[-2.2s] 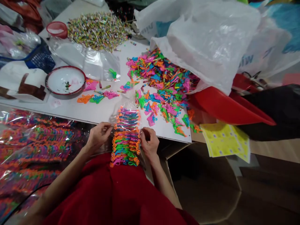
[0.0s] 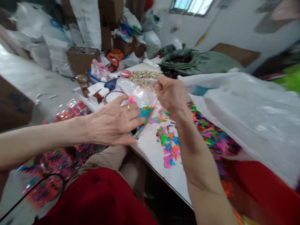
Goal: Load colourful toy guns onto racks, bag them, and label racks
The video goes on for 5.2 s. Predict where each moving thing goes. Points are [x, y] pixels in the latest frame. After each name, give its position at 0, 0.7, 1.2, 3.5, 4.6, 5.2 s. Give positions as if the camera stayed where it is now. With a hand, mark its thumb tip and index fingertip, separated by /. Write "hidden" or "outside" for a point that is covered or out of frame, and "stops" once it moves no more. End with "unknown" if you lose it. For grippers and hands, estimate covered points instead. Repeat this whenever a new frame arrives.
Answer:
clear bag of racked toy guns: [140, 112] [24, 147] outside hidden hidden hidden
large white plastic bag: [253, 119] [253, 119] [253, 119] [253, 119] [253, 119] [272, 101]
pile of colourful toy guns: [202, 131] [202, 131] [202, 131] [202, 131] [186, 132] [177, 133]
left hand: [136, 129]/[140, 119] [16, 153]/[8, 122] outside [179, 108]/[177, 108] [183, 110]/[180, 109] [167, 170]/[179, 173]
right hand: [155, 82]/[157, 87] [28, 123]/[28, 127] [22, 169]/[18, 173] [192, 145]/[190, 143] [179, 134]/[186, 126] [296, 133]/outside

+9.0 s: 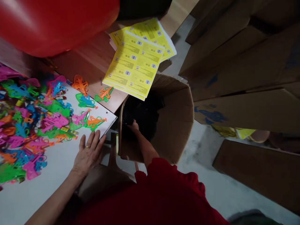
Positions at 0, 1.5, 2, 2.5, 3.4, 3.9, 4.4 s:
stack of black plastic racks: hidden hidden hidden outside [6, 220] outside outside

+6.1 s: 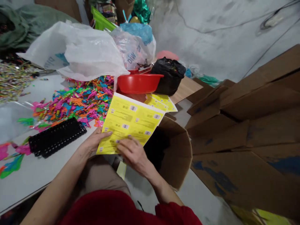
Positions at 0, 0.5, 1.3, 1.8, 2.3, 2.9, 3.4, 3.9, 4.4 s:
yellow label sheet: [129, 125] [95, 137] [80, 148] [81, 156] [62, 194] [94, 181] [87, 177] [91, 177] [94, 178]
left hand: [114, 132]/[117, 129] [66, 139]/[52, 124] [43, 165]/[43, 151] [49, 180]/[52, 170] [54, 181]/[48, 171] [71, 177]/[72, 179] [62, 166]/[67, 165] [63, 162]/[68, 166] [67, 162]/[70, 169]
right hand: [123, 150]/[116, 147] [112, 131]/[117, 116] [87, 155]/[85, 145] [97, 152]/[98, 148] [76, 166]/[78, 169] [82, 165]/[85, 164] [98, 153]/[99, 154] [71, 167]/[65, 162] [67, 169]/[65, 171]

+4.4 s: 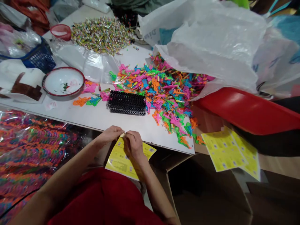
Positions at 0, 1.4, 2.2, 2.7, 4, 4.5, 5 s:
yellow label sheet: [129, 158] [121, 159] stops
single black plastic rack: hidden [136, 131] [139, 135] [141, 134] [139, 135] [135, 138] [130, 136]
yellow sticker label: [123, 137] [139, 137] [134, 132] [135, 131] [130, 132] [130, 137] [129, 136]
left hand: [125, 130]/[122, 136] [132, 127]/[131, 121] [124, 133]/[129, 129] [126, 139]/[134, 133] [134, 139]/[138, 120] [131, 138]/[137, 126] [123, 137]/[127, 125]
right hand: [126, 139]/[124, 138] [148, 131]/[146, 129] [139, 125]/[138, 117] [142, 123]/[140, 116] [141, 128]/[144, 121] [137, 145]/[144, 129] [141, 152]/[149, 134]

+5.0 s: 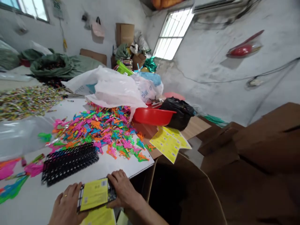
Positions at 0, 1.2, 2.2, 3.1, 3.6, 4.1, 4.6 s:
single black plastic rack: [96, 194] [20, 126] stops
yellow sticker label: [95, 194] [13, 122] stops
bunch of black plastic racks: hidden hidden hidden hidden hidden [171, 194] [107, 170]
left hand: [79, 206]/[81, 184] [90, 212]/[93, 206] unknown
right hand: [106, 208]/[107, 175] [66, 177]/[61, 171] [169, 187]/[169, 184] unknown

